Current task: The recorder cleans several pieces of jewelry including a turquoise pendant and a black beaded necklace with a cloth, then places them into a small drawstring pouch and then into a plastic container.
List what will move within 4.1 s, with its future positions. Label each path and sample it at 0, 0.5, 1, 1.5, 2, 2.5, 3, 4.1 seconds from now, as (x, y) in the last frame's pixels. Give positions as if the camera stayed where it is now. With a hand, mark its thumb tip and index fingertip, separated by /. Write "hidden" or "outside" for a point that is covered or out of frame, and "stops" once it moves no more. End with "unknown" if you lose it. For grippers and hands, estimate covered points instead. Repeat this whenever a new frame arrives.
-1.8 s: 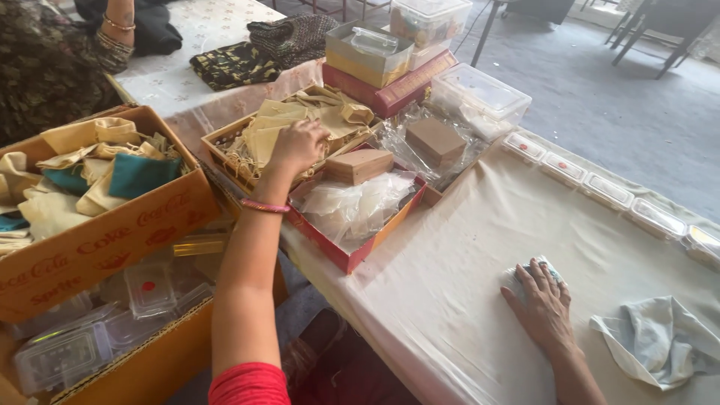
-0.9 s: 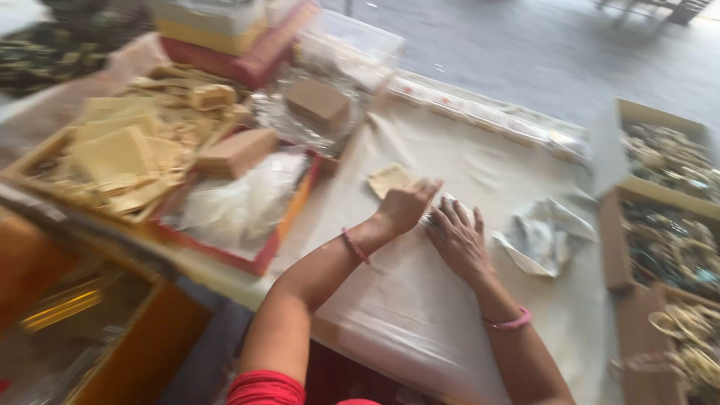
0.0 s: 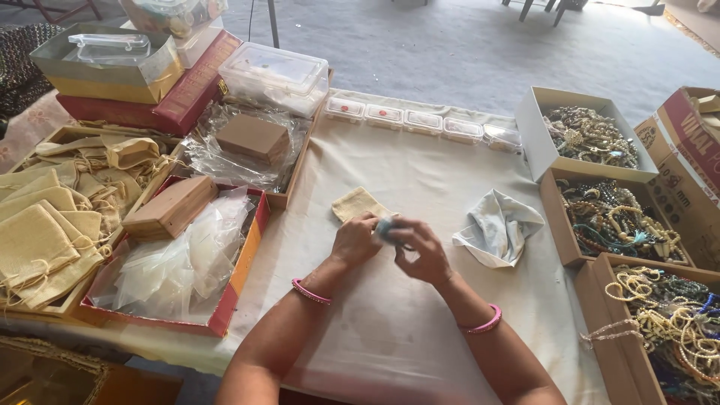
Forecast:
small beige drawstring pouch: (360, 208) (365, 198) (372, 209) (374, 209) (370, 207) (399, 210) (392, 210) (388, 207)
small clear packet of turquoise jewelry: (387, 230) (389, 234) (388, 237) (392, 240) (396, 243) (400, 246) hidden hidden
left hand: (383, 230)/(385, 227) (374, 236)/(387, 220) (381, 240)/(391, 221) (386, 239)/(399, 224) (384, 234)/(395, 210) (383, 234)/(379, 205) (385, 239)/(379, 212) (385, 233)/(375, 223)
right hand: (397, 247)/(391, 233) (400, 246)/(395, 241) (398, 249)/(391, 243) (397, 247)/(394, 240) (399, 243)/(389, 233) (401, 245)/(405, 236) (397, 232)/(398, 228) (387, 232)/(390, 217)

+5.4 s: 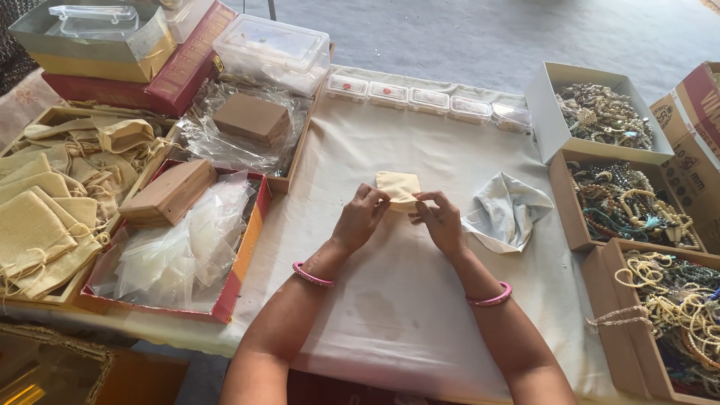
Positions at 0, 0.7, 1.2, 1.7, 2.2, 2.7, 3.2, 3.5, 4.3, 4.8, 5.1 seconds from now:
left hand: (388, 204)/(386, 199) (371, 217)/(375, 212) (373, 201)/(374, 199) (372, 201)/(368, 198) (365, 208)/(365, 200) (365, 194)/(364, 189) (391, 231)/(387, 216) (384, 211)/(381, 209) (381, 216)/(376, 216) (380, 207)/(388, 198) (384, 219)/(385, 217)
right hand: (418, 205)/(417, 199) (433, 206)/(430, 205) (422, 213)/(422, 203) (422, 220)/(421, 211) (428, 223)/(427, 216) (420, 206)/(420, 201) (400, 232)/(402, 214) (405, 218)/(406, 211) (413, 217)/(414, 217) (404, 226)/(404, 201) (413, 226)/(403, 211)

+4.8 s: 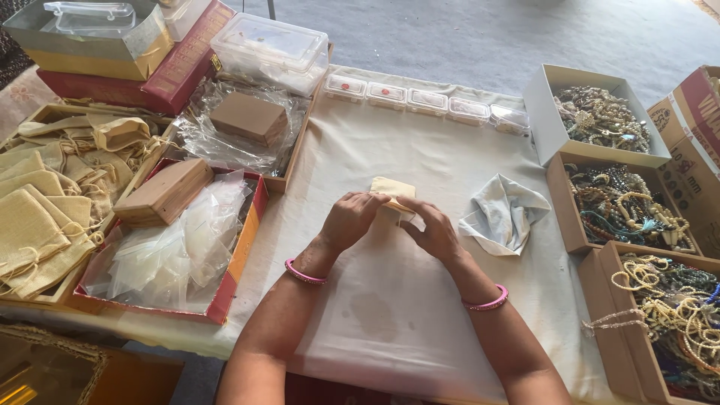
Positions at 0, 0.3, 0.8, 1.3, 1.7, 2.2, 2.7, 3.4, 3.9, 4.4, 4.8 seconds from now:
small beige drawstring pouch: (394, 195) (394, 197) (393, 200) (394, 199) (391, 198) (393, 213) (391, 213) (392, 218) (394, 216) stops
left hand: (377, 205)/(385, 196) (381, 217)/(382, 215) (383, 226)/(388, 221) (379, 218)/(395, 209) (386, 213)/(388, 198) (386, 203)/(389, 190) (383, 203)/(375, 199) (395, 212)/(386, 207) (398, 209)/(389, 190) (387, 221)/(390, 215) (388, 223)/(391, 212)
right hand: (401, 224)/(401, 199) (410, 224)/(400, 210) (404, 220)/(402, 215) (407, 230)/(398, 223) (407, 220)/(401, 213) (404, 208)/(400, 203) (401, 213)/(405, 208) (407, 213)/(409, 210) (398, 217)/(394, 208) (402, 227)/(395, 217) (401, 231)/(395, 209)

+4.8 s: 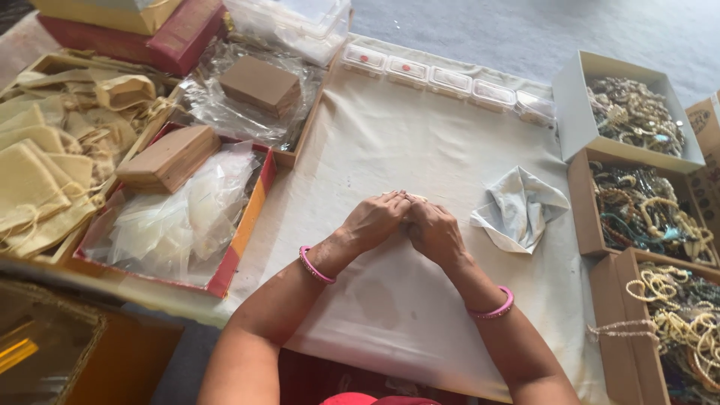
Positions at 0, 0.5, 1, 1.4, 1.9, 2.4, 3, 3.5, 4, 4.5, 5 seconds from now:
small beige drawstring pouch: (409, 205) (437, 200) (430, 182) (429, 182) (429, 184) (432, 190) (438, 213) (445, 201) (399, 223) stops
small clear plastic case with red dot: hidden outside outside outside outside outside (382, 189) (413, 208) (410, 210) (414, 216) (410, 219)
left hand: (400, 213)/(405, 202) (358, 215)/(362, 207) outside outside outside outside/(6, 385) (390, 199)/(358, 159) (403, 253)/(408, 183) (399, 264)/(398, 190) (397, 235)/(400, 225) (397, 240)/(386, 233)
right hand: (412, 223)/(408, 200) (439, 202)/(443, 207) (438, 178)/(434, 167) (435, 184)/(437, 177) (433, 186)/(433, 178) (438, 189)/(438, 184) (444, 211)/(440, 200) (455, 200)/(453, 188) (408, 234)/(404, 222) (411, 234)/(405, 227) (417, 240)/(414, 232)

